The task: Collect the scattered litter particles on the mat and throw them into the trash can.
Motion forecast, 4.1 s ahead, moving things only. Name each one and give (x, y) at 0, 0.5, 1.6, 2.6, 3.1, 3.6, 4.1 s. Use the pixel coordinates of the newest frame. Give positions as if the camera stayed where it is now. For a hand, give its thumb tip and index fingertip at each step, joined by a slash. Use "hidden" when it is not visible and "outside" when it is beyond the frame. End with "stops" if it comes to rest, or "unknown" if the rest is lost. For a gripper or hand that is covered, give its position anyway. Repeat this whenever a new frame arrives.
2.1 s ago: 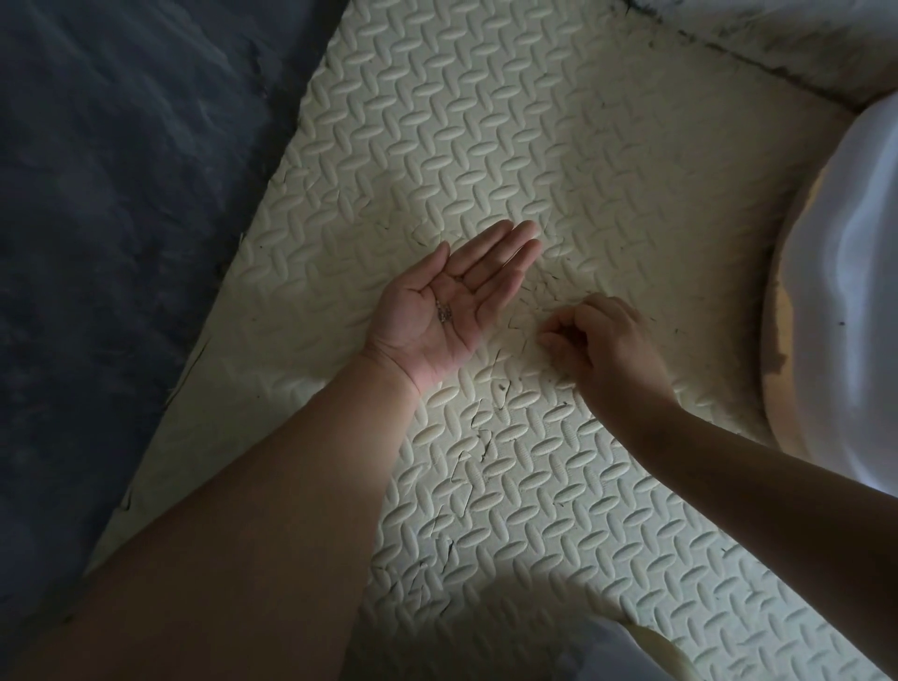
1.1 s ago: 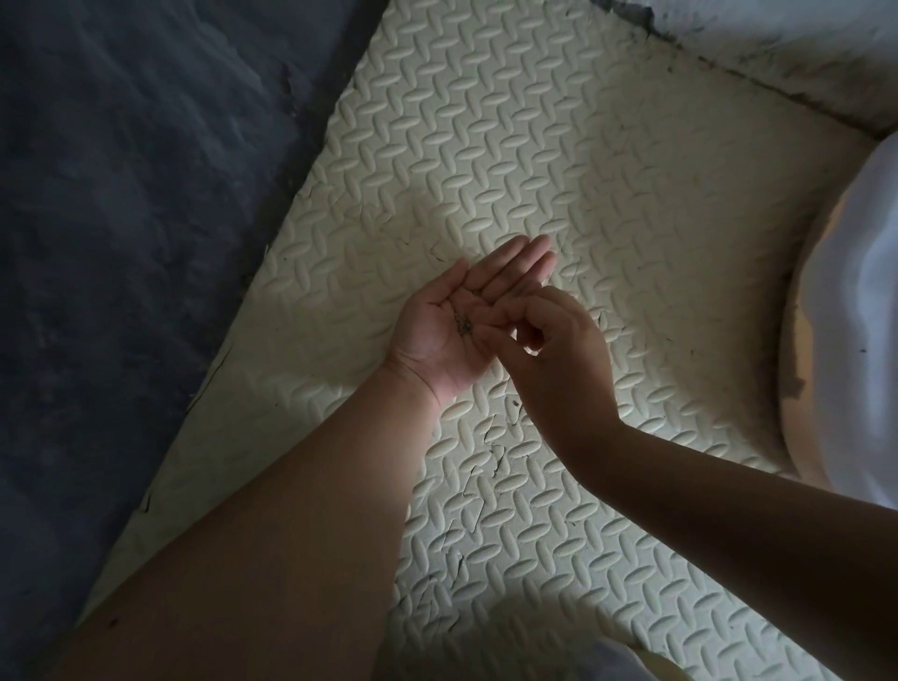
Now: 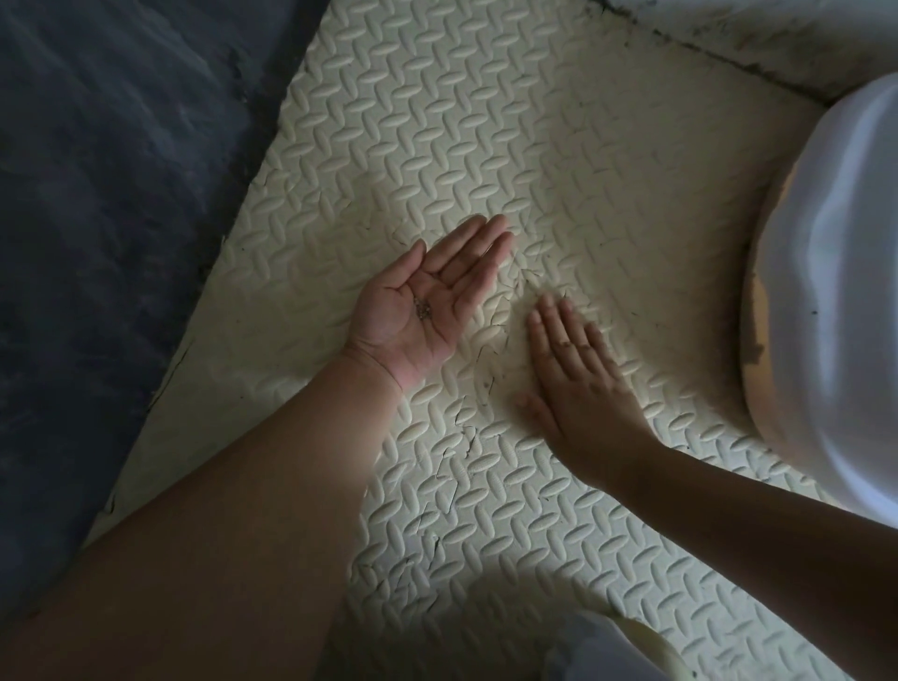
right hand: (517, 385)/(536, 312) (479, 456)/(467, 379) (538, 370)/(522, 327) (517, 351)/(524, 350) (446, 307)/(451, 311) (444, 313)/(438, 300) (544, 373)/(551, 320)

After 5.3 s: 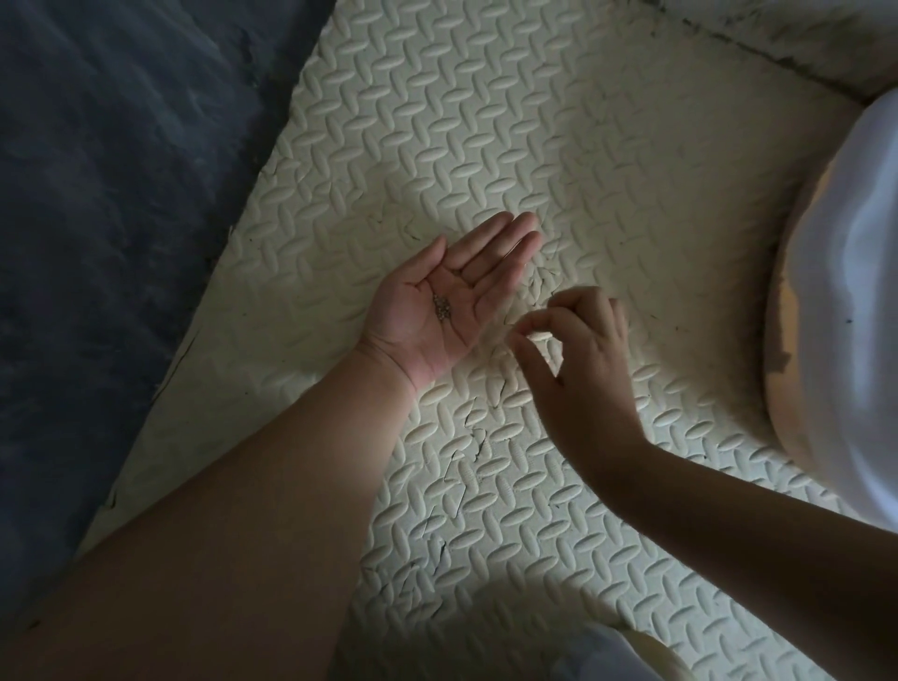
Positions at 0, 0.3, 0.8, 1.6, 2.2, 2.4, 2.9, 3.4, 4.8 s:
right hand: (510, 332)/(513, 329) (471, 305)/(477, 303) (444, 319)/(449, 308) (509, 440)/(511, 386) (476, 434)/(470, 427) (474, 436)/(474, 429) (521, 405)/(520, 403) (559, 332)/(564, 331) (510, 291)/(500, 278)

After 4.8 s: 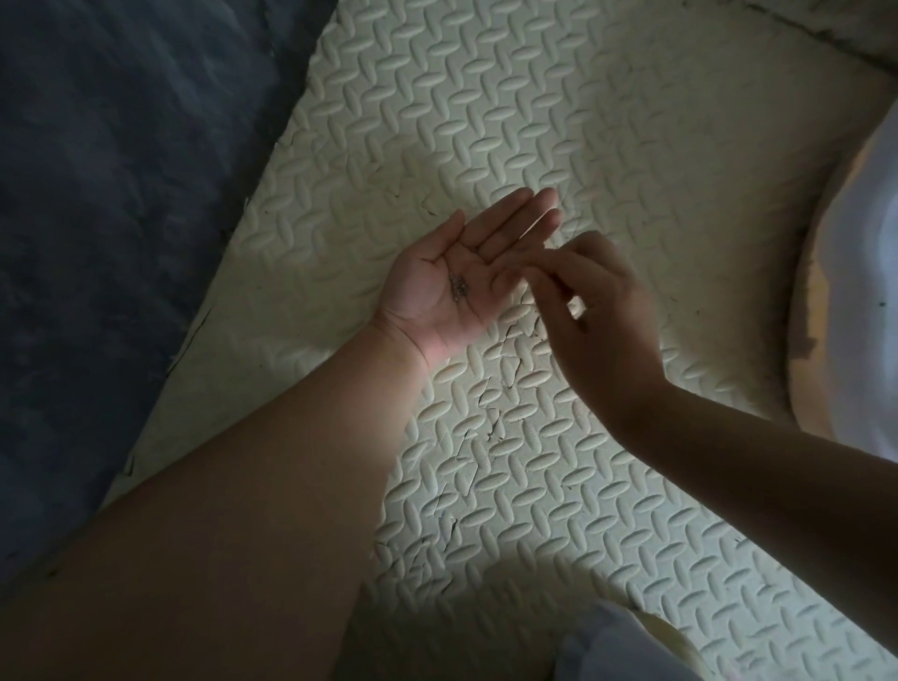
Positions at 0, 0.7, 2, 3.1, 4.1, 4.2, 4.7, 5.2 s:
small pile of litter particles: (459, 288) (455, 288) (454, 288) (458, 287) (458, 287) (458, 287) (489, 295) (504, 268)
left hand: (479, 223)/(539, 216) (478, 227)/(537, 227) (483, 229)/(538, 230) (484, 227)/(542, 228) (489, 224)/(550, 229) (488, 226)/(549, 231) (494, 228)/(561, 208) (498, 186)/(571, 162)
right hand: (530, 267)/(519, 254) (537, 433)/(528, 359) (558, 402)/(547, 333) (540, 339)/(544, 332) (553, 377)/(557, 365) (550, 376)/(552, 368) (513, 295)/(524, 306) (549, 267)/(531, 248)

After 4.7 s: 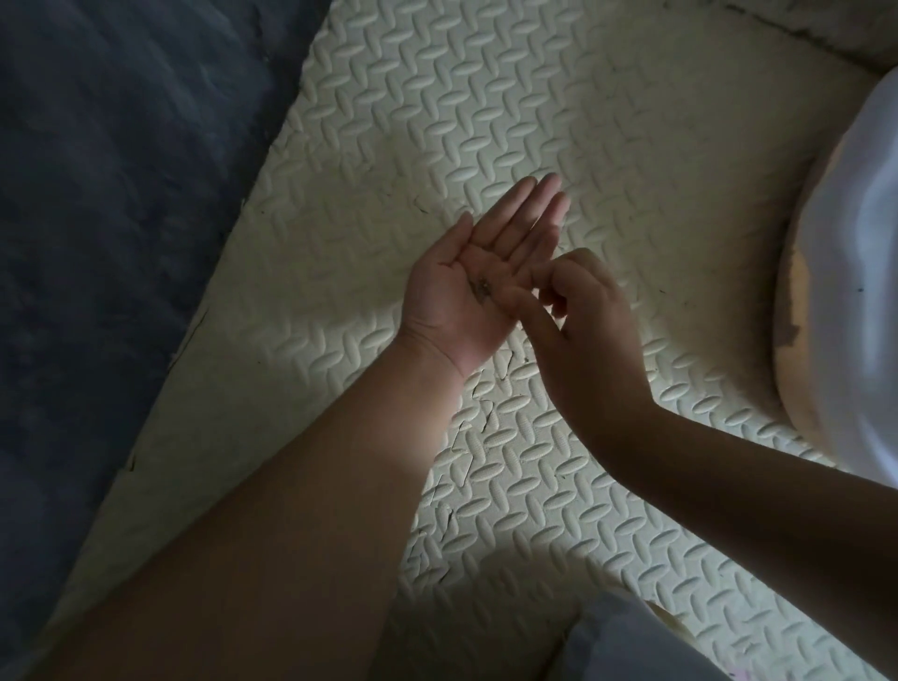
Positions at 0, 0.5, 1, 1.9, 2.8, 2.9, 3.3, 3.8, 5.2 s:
small pile of litter particles: (481, 289) (494, 261) (469, 298) (432, 357) (450, 353) (469, 342) (466, 213) hidden hidden
left hand: (484, 224)/(548, 203) (486, 182)/(555, 157) (467, 223)/(531, 202) (457, 297)/(512, 296) (458, 289)/(515, 270) (466, 280)/(528, 254) (457, 130)/(540, 81) unknown
right hand: (503, 287)/(514, 298) (535, 258)/(518, 240) (564, 352)/(566, 304) (552, 380)/(551, 371) (503, 350)/(504, 353) (489, 336)/(500, 343) (530, 200)/(539, 175) unknown

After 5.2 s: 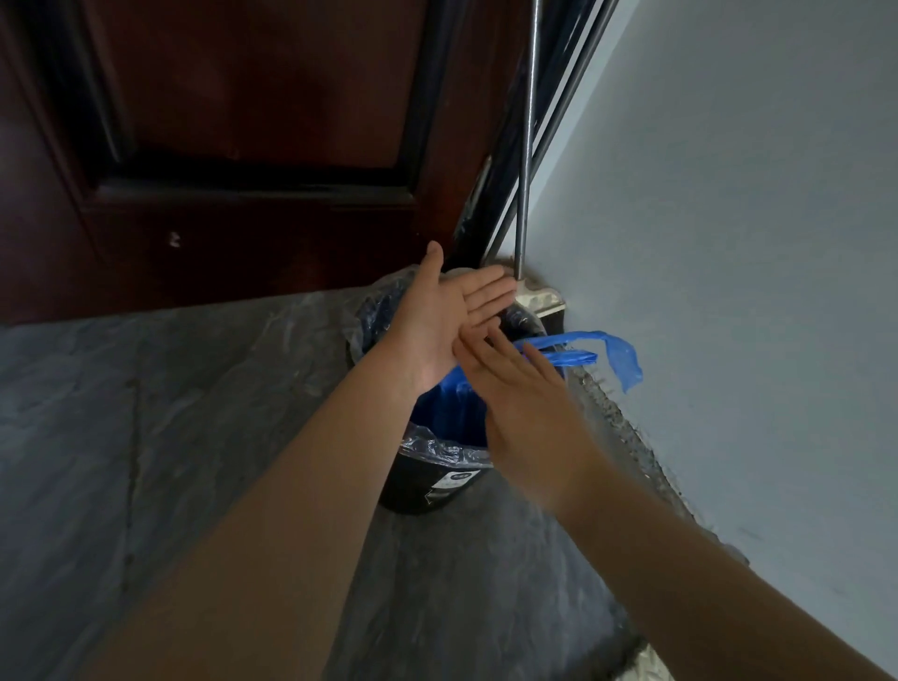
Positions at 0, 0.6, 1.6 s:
left hand: (440, 249)/(504, 277) (440, 259)/(499, 293) (489, 329)/(515, 326)
right hand: (487, 406)/(454, 328) (495, 409)/(470, 339) (522, 456)/(505, 416)

